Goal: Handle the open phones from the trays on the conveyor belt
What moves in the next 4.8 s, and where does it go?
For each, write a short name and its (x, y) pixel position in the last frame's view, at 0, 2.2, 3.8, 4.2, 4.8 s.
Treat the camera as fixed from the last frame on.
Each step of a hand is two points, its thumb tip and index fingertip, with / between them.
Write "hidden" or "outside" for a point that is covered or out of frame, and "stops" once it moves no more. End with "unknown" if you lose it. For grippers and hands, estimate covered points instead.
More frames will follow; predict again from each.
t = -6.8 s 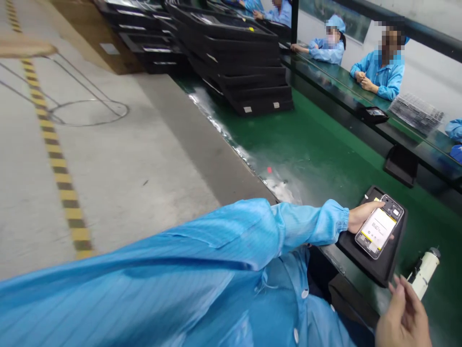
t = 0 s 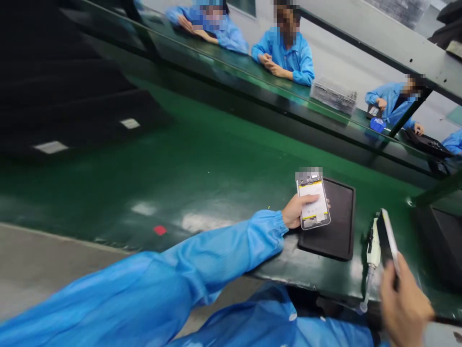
open phone with white battery: (388, 246) (333, 210) (336, 231) (333, 228) (334, 232)
black foam tray: (328, 219) (328, 219) (334, 235) stops
left hand: (322, 198)/(324, 194) (333, 209)/(332, 198) (319, 211)/(327, 200) (315, 207)/(324, 196) (332, 215)/(335, 202)
right hand: (384, 264)/(393, 251) outside unknown

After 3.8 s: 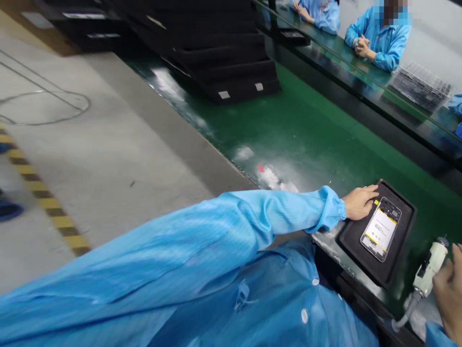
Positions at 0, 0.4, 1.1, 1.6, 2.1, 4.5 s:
left hand: (370, 202)/(380, 194) (367, 197)/(378, 189) (384, 211)/(390, 200) (397, 240)/(405, 204) (388, 212)/(392, 184) outside

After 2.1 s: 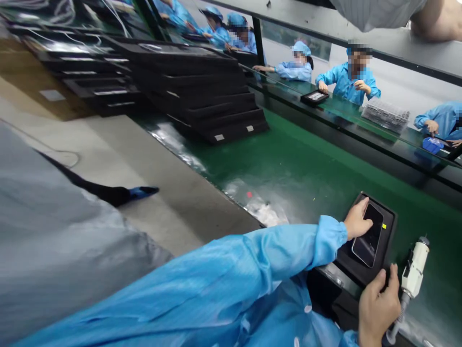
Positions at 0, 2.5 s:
left hand: (370, 220)/(370, 194) (459, 314)/(435, 256)
right hand: (382, 274)/(392, 265) outside

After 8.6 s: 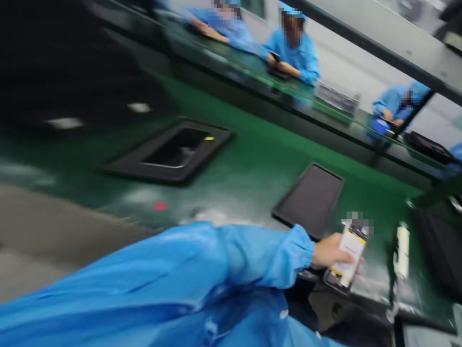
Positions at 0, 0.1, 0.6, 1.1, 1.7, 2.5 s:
open phone with white battery: outside outside (314, 195) stops
open phone with white battery: (348, 255) (344, 254) (338, 256) (362, 283) (406, 325) hidden
left hand: (358, 267)/(359, 259) (357, 261)/(357, 254) (354, 233)/(353, 240) (386, 289)/(376, 314) (426, 310)/(397, 301) outside/(430, 339)

